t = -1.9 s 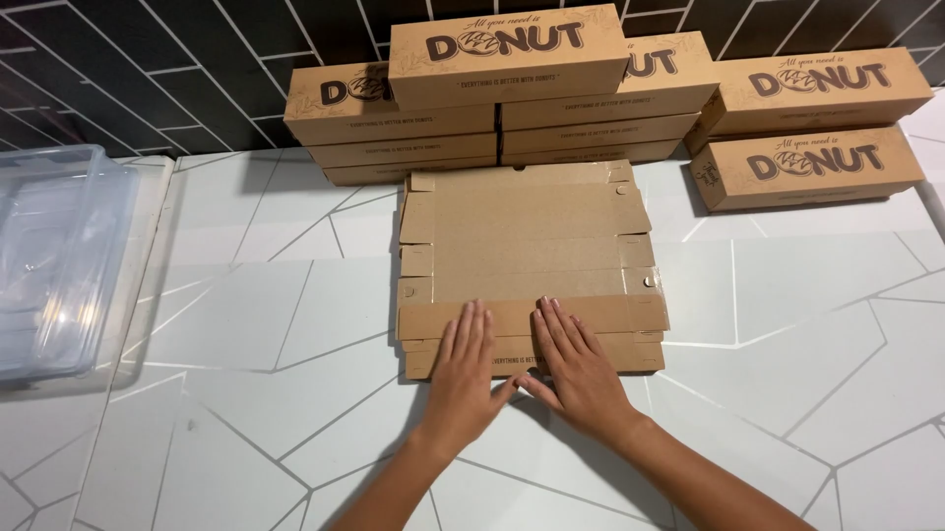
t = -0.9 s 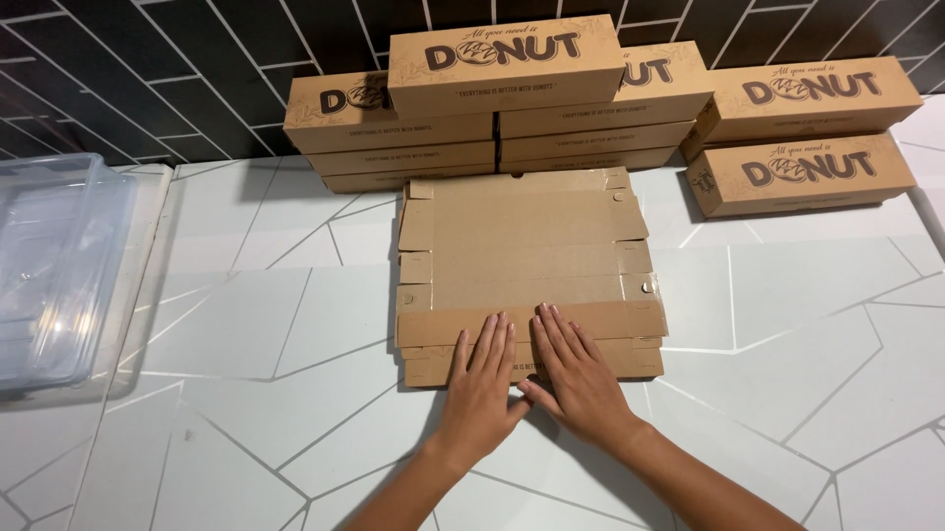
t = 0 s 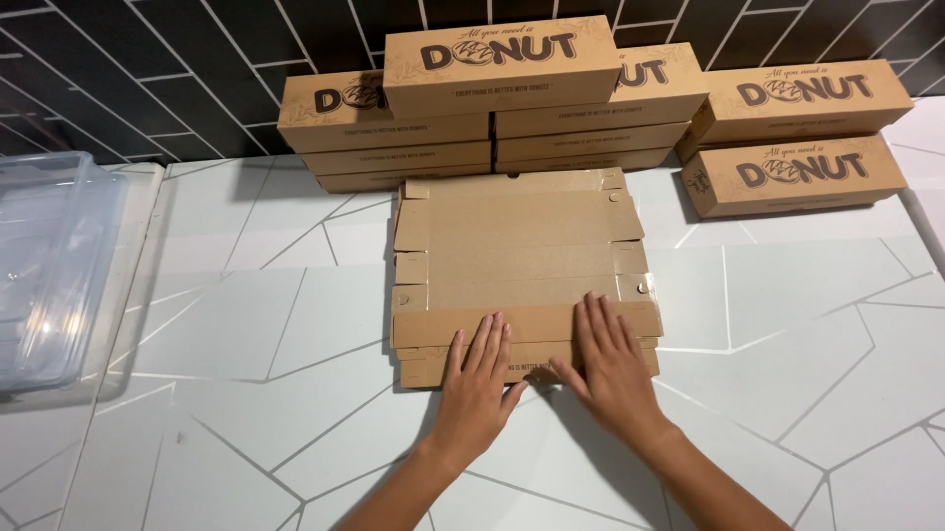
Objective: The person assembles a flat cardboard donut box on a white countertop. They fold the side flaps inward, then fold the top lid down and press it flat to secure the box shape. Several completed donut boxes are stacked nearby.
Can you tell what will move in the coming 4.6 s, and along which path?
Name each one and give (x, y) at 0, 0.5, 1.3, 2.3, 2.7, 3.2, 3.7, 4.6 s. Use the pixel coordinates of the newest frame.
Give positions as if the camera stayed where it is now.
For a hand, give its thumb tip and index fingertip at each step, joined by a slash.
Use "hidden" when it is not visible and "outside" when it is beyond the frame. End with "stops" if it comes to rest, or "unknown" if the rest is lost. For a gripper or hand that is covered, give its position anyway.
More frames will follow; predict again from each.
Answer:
left hand: (529, 379)/(511, 326) (529, 378)/(511, 325) (527, 381)/(511, 325) (520, 378)/(511, 325) (525, 382)/(513, 326) (513, 371)/(477, 312) (514, 380)/(486, 319) (522, 394)/(503, 327)
right hand: (553, 360)/(578, 302) (562, 353)/(587, 296) (506, 394)/(520, 323) (510, 388)/(523, 319) (533, 374)/(557, 306) (512, 391)/(519, 324) stops

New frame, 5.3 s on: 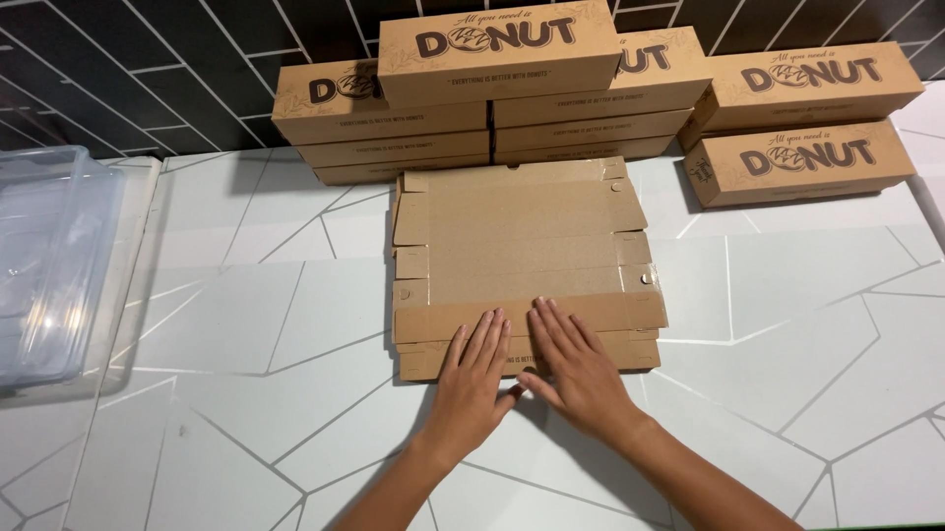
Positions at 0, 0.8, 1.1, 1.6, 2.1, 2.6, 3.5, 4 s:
left hand: (523, 386)/(512, 322) (528, 371)/(519, 322) (525, 375)/(518, 324) (525, 378)/(512, 321) (523, 379)/(512, 322) (501, 355)/(457, 299) (508, 361)/(471, 307) (522, 382)/(511, 321)
right hand: (518, 378)/(528, 311) (560, 352)/(594, 293) (526, 371)/(541, 308) (532, 370)/(550, 306) (530, 370)/(548, 304) (518, 379)/(529, 314) (518, 376)/(534, 314) (500, 390)/(512, 323)

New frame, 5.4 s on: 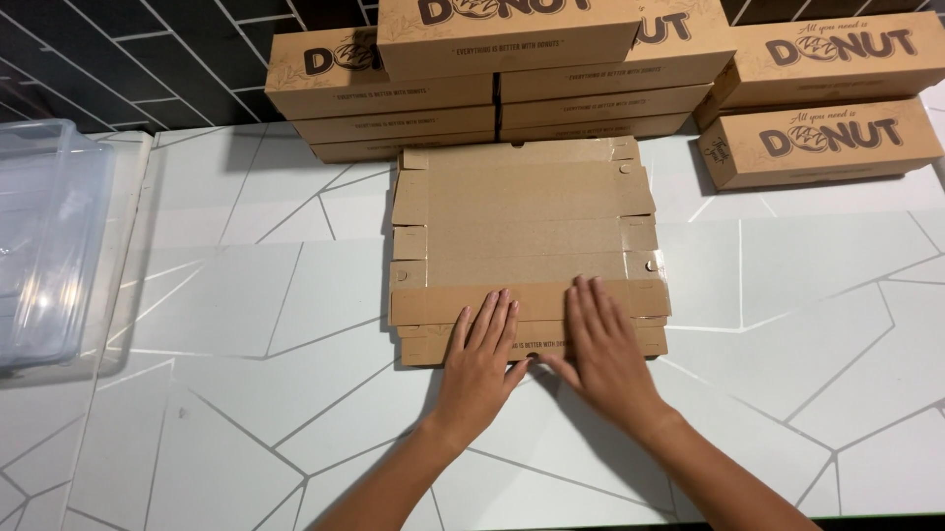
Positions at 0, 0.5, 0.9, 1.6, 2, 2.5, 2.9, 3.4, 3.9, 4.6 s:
left hand: (532, 360)/(519, 306) (534, 360)/(520, 305) (533, 360)/(520, 305) (486, 339)/(441, 287) (504, 343)/(467, 287) (504, 343)/(465, 286) (529, 372)/(512, 303) (523, 355)/(511, 302) (529, 356)/(512, 302) (531, 357)/(514, 302)
right hand: (539, 357)/(566, 291) (545, 349)/(585, 287) (551, 344)/(585, 288) (516, 374)/(528, 308) (519, 374)/(529, 306) (519, 373)/(529, 307) (521, 372)/(527, 307) (508, 381)/(511, 311) (512, 375)/(526, 301) (552, 340)/(582, 277)

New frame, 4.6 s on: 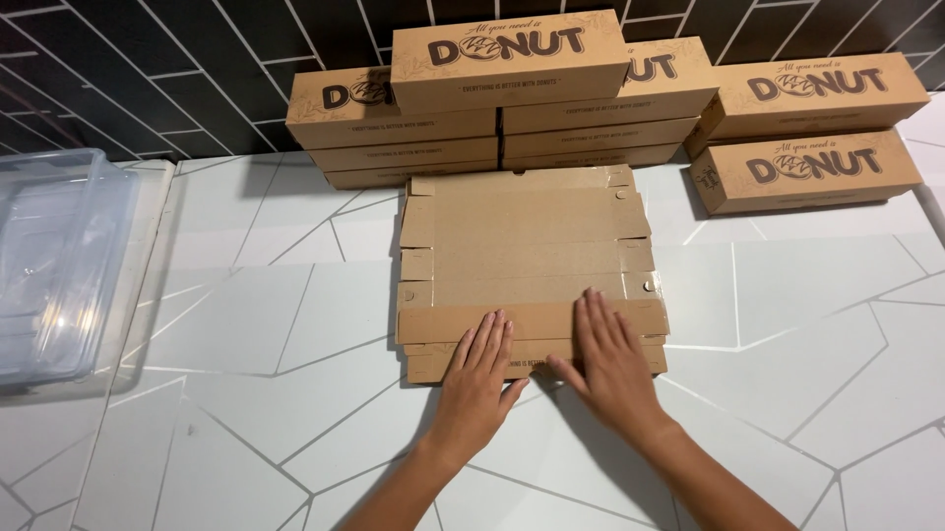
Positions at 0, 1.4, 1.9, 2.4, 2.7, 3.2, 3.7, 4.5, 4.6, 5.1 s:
left hand: (530, 376)/(513, 322) (526, 377)/(517, 323) (528, 376)/(518, 323) (531, 375)/(518, 323) (532, 375)/(518, 323) (528, 376)/(519, 323) (543, 381)/(513, 317) (496, 353)/(448, 302) (522, 370)/(486, 307) (513, 367)/(482, 308)
right hand: (551, 360)/(578, 299) (522, 375)/(540, 309) (533, 371)/(559, 303) (552, 358)/(583, 296) (568, 353)/(597, 293) (540, 368)/(562, 304) (516, 393)/(525, 323) stops

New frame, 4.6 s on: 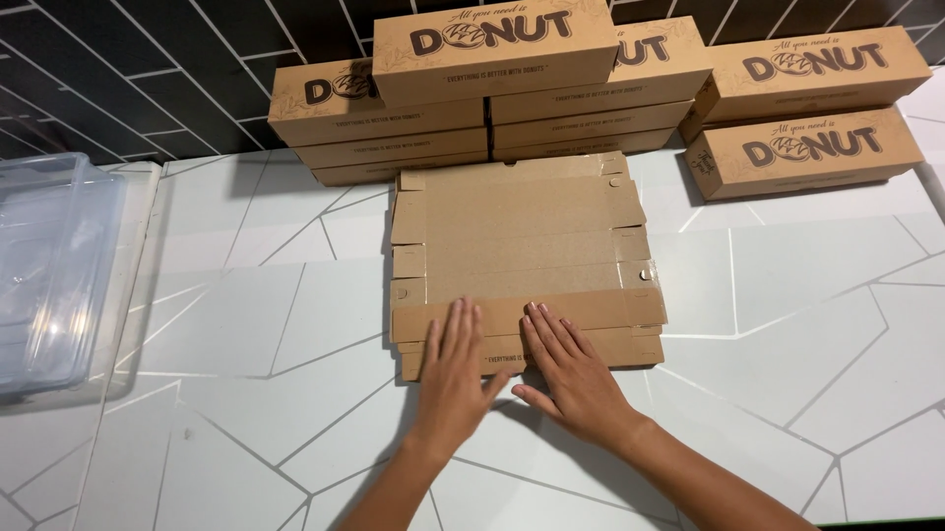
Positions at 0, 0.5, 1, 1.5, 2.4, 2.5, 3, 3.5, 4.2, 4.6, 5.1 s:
left hand: (518, 366)/(479, 305) (509, 364)/(475, 306) (527, 373)/(515, 322) (526, 372)/(515, 322) (528, 374)/(505, 312) (526, 371)/(505, 312) (525, 368)/(504, 309) (531, 364)/(514, 300) (530, 379)/(516, 302) (538, 378)/(516, 301) (530, 364)/(501, 309)
right hand: (512, 389)/(521, 320) (513, 388)/(520, 320) (548, 353)/(569, 292) (547, 358)/(562, 296) (521, 372)/(528, 311) (524, 370)/(526, 312) (521, 368)/(524, 311) (526, 343)/(537, 285) (518, 370)/(515, 305) (573, 353)/(592, 293) (560, 355)/(592, 292)

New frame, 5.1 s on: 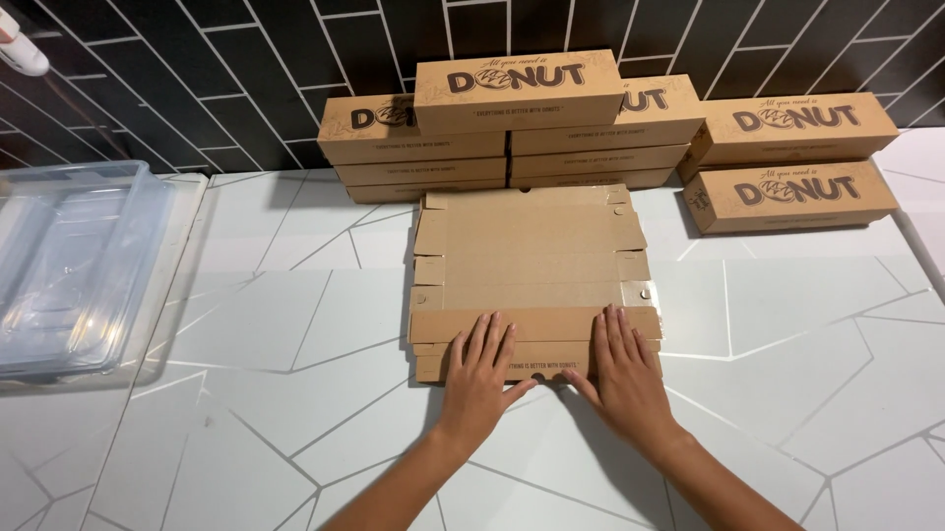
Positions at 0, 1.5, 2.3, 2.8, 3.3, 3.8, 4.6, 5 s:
left hand: (538, 380)/(513, 325) (515, 363)/(466, 310) (528, 375)/(493, 316) (531, 378)/(500, 320) (535, 388)/(512, 324) stops
right hand: (566, 373)/(598, 315) (528, 387)/(538, 325) (529, 387)/(538, 326) (528, 388)/(538, 327) (528, 388)/(537, 327) (525, 388)/(541, 324) (575, 353)/(603, 303) (543, 378)/(561, 318)

